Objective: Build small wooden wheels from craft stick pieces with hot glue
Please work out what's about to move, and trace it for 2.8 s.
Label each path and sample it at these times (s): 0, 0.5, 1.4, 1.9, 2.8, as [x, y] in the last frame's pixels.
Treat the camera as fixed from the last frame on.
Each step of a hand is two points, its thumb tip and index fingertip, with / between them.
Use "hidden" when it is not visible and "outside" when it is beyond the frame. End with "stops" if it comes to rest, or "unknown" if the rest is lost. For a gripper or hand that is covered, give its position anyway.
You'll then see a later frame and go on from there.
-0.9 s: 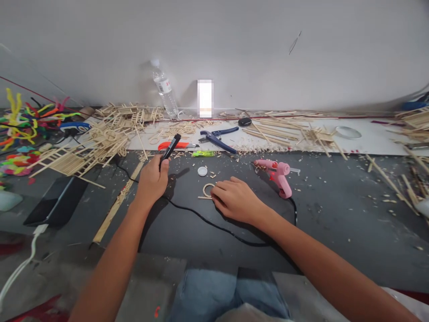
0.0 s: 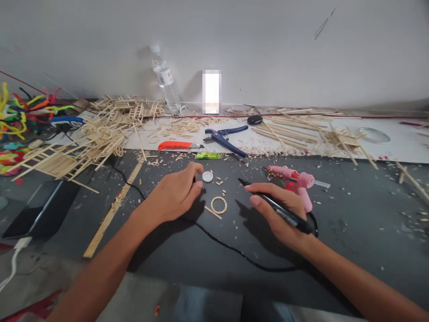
black marker pen: [276, 207] [240, 229] [253, 213] [251, 207] [252, 206]
small wooden ring: [219, 205] [222, 210] [237, 203] stops
short wooden stick: [212, 213] [216, 216] [220, 213] [221, 220] [233, 199]
left hand: [206, 186]/[207, 177] [210, 211]/[210, 212] [211, 206]/[209, 210] [214, 224]/[211, 221] [224, 201]/[225, 202]
right hand: [254, 198]/[244, 191] [232, 218]/[223, 219] [242, 210]/[239, 209] [239, 215]/[242, 199] [240, 213]/[240, 198]

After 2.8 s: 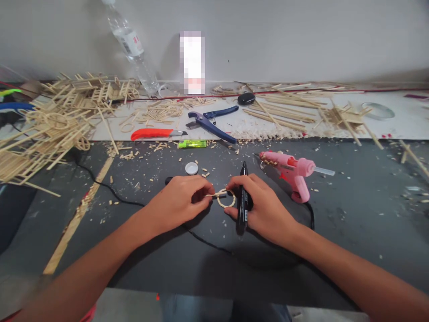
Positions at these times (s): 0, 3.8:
black marker pen: [242, 199] [229, 206]
right hand: [229, 206]/[228, 190] [234, 217]/[242, 234]

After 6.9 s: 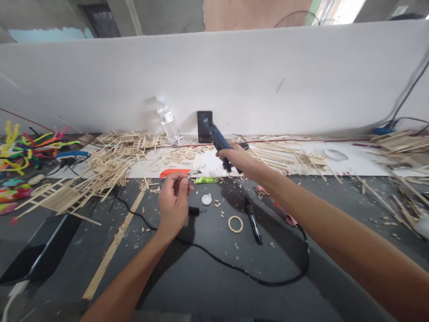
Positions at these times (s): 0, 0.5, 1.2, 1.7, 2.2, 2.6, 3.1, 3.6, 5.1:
short wooden stick: [190, 177] [237, 172] [239, 184] [238, 184] [238, 184] [230, 188] hidden hidden [239, 218]
blue cutting pliers: [222, 146] [264, 197] [247, 210] [247, 211] [247, 211] [242, 213] [224, 197] [214, 173] [223, 173]
left hand: [189, 179]/[189, 178] [226, 180]/[227, 179] [223, 194]/[230, 191] [224, 193]/[233, 192] [224, 192]/[232, 191] [218, 185]/[226, 182] [205, 165]/[216, 173] [187, 164]/[189, 164] [234, 212]/[235, 211]
right hand: [218, 165]/[220, 159] [255, 214]/[247, 209] [250, 230]/[256, 239] [245, 226]/[256, 240] [245, 229]/[257, 242] [242, 229]/[254, 240] [231, 217]/[240, 225] [218, 191]/[226, 190] [247, 217]/[242, 220]

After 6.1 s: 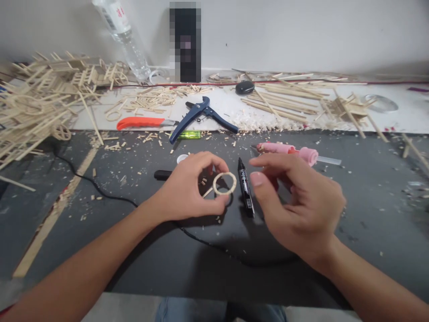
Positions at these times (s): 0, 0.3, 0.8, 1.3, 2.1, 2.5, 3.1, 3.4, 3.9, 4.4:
black marker pen: [245, 188] [245, 188] [245, 188] [245, 188] [245, 188] [245, 188] [245, 188] [245, 188] [243, 181] [235, 176]
small wooden ring: [225, 183] [186, 138] [198, 143] [208, 152] [228, 170] [226, 173] [230, 171] [229, 176] [219, 190] [212, 194]
short wooden stick: [208, 191] [205, 194] [210, 197] [228, 169] [227, 174] [226, 174] [230, 172] [228, 177] [220, 189] [213, 193]
left hand: [222, 199]/[224, 182] [191, 143]/[198, 139] [201, 150]/[196, 132] [214, 158]/[207, 138] [235, 186]/[236, 159] [232, 181]/[234, 158] [227, 176]/[234, 156] [219, 179]/[222, 178] [214, 190]/[213, 195] [157, 176]/[164, 172]
right hand: [253, 173]/[243, 175] [217, 196]/[213, 194] [223, 194]/[220, 200] [240, 171]/[233, 173] [237, 171]/[230, 173] [237, 171]/[229, 172] [233, 179]/[236, 178] [228, 181]/[232, 185] [235, 182]/[243, 176] [236, 185]/[237, 172]

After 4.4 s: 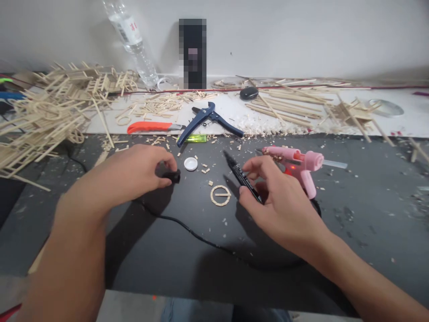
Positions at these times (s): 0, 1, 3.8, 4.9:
black marker pen: [243, 179] [228, 183] [218, 165] [218, 165]
black marker cap: [172, 176] [197, 174] [201, 151] [201, 151]
short wooden stick: [221, 195] [221, 195] [223, 185] [230, 186]
pink hot glue gun: [298, 163] [298, 163] [314, 192] [283, 190]
left hand: [166, 178]/[172, 174] [205, 179]/[212, 176] [223, 182]/[227, 184] [231, 184]/[233, 189]
right hand: [243, 188]/[244, 175] [234, 184]/[228, 183] [288, 190]/[277, 192] [285, 211]/[257, 192]

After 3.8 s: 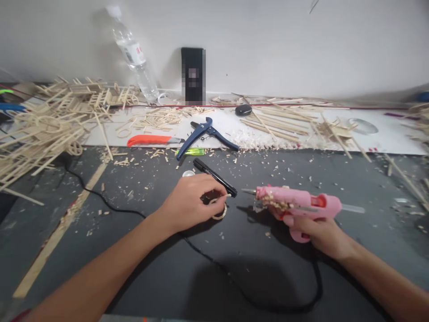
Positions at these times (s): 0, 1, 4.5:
short wooden stick: [221, 198] [228, 198] [215, 173]
pink hot glue gun: [302, 206] [283, 209] [289, 189]
left hand: [222, 195]/[225, 197] [229, 197]/[230, 201] [218, 172]/[219, 178]
right hand: [280, 203]/[271, 204] [279, 222]/[253, 205] [265, 196]/[264, 194]

